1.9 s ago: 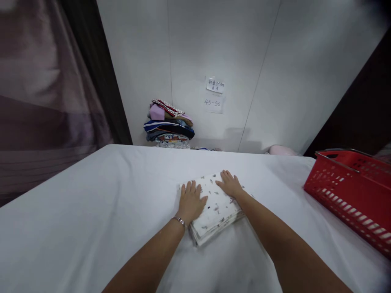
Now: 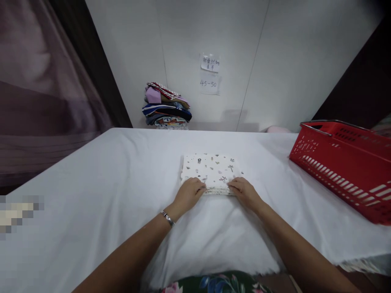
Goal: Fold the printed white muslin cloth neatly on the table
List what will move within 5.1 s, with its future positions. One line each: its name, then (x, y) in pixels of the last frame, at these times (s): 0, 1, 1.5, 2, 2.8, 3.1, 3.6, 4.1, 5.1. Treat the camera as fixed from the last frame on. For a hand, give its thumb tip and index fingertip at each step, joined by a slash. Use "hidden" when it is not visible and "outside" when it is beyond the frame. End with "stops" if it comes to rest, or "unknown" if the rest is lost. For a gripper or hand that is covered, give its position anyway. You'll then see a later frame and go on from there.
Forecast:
left hand: (206, 188)/(207, 190) (205, 187)/(205, 191) (205, 189)/(206, 190) (203, 189)/(202, 192) (201, 190)/(202, 191) (201, 192)/(202, 191) (195, 192)/(195, 194) (192, 193)/(191, 196) (209, 200)/(208, 182)
right hand: (231, 186)/(226, 187) (241, 186)/(237, 188) (241, 188)/(236, 187) (244, 190)/(239, 187) (248, 189)/(243, 188) (247, 190)/(242, 188) (247, 191)/(243, 189) (241, 185)/(236, 180) (219, 182)/(217, 173)

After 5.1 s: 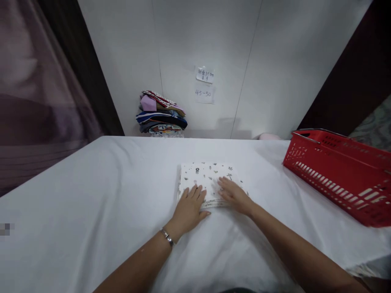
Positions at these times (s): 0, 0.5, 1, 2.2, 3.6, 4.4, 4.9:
left hand: (209, 213)/(208, 193) (211, 211)/(207, 193) (197, 187)/(193, 179) (185, 176)/(182, 185) (195, 183)/(189, 174) (190, 183)/(180, 177) (189, 165)/(184, 157)
right hand: (220, 193)/(216, 183) (222, 183)/(224, 175) (223, 183)/(224, 175) (223, 183)/(224, 175) (196, 177)/(197, 166) unknown

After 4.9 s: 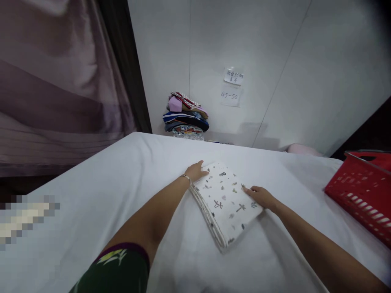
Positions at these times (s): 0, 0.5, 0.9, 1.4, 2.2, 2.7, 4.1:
left hand: (207, 173)/(203, 162) (186, 185)/(186, 186) (190, 186)/(190, 189) (188, 184)/(191, 186) stops
right hand: (244, 187)/(248, 194) (245, 195)/(246, 195) (199, 187)/(197, 188) (194, 183)/(194, 186) (195, 181)/(194, 185) (194, 182)/(192, 183) (194, 184)/(189, 176)

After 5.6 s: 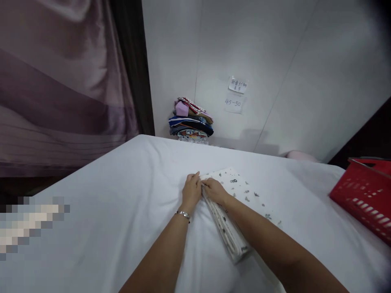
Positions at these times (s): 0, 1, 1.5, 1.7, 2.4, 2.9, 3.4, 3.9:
left hand: (199, 180)/(201, 174) (204, 183)/(205, 179) (227, 199)/(226, 190) (224, 201)/(225, 192) (224, 199)/(224, 191) (224, 201)/(224, 192) (225, 202)/(225, 192) (201, 180)/(200, 177)
right hand: (205, 186)/(200, 189) (229, 268)/(217, 243) (227, 271)/(215, 248) (237, 290)/(222, 262) (281, 225)/(271, 204) (279, 220)/(272, 209) (245, 224)/(238, 203) (233, 238)/(226, 216)

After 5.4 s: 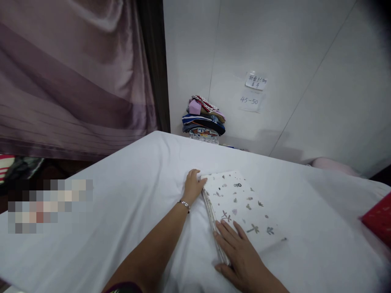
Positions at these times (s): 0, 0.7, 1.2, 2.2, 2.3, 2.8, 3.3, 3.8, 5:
folded printed white muslin cloth: (238, 210) (239, 211) (241, 212) (241, 224) (240, 222) (236, 221) (235, 221) (236, 221) (239, 222)
left hand: (204, 179)/(202, 175) (205, 177)/(202, 179) (216, 190)/(217, 184) (216, 198)/(218, 189) (215, 199)/(217, 188) (215, 199)/(216, 190) (213, 195)/(216, 190) (212, 194)/(217, 191) (210, 193)/(203, 183)
right hand: (221, 266)/(212, 234) (222, 265)/(212, 235) (222, 264)/(212, 236) (258, 221)/(260, 212) (260, 225)/(265, 214) (231, 188)/(234, 178) (221, 198)/(223, 185) (207, 224)/(207, 205) (261, 218)/(265, 207)

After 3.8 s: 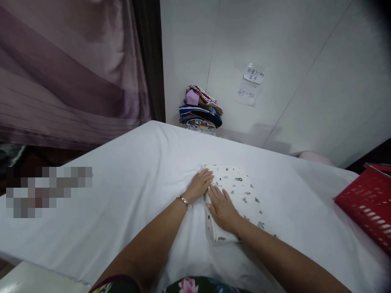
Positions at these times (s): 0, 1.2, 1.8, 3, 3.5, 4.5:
folded printed white muslin cloth: (234, 202) (237, 203) (244, 203) (248, 197) stops
left hand: (212, 180)/(216, 177) (210, 178)/(203, 170) (218, 189)/(211, 176) (208, 173)/(210, 175) (208, 172)/(208, 174) (211, 171)/(209, 175)
right hand: (209, 204)/(208, 189) (255, 199)/(259, 190) (260, 192)/(262, 180) (212, 175)/(216, 176) (214, 173)/(215, 176) (211, 174)/(213, 176)

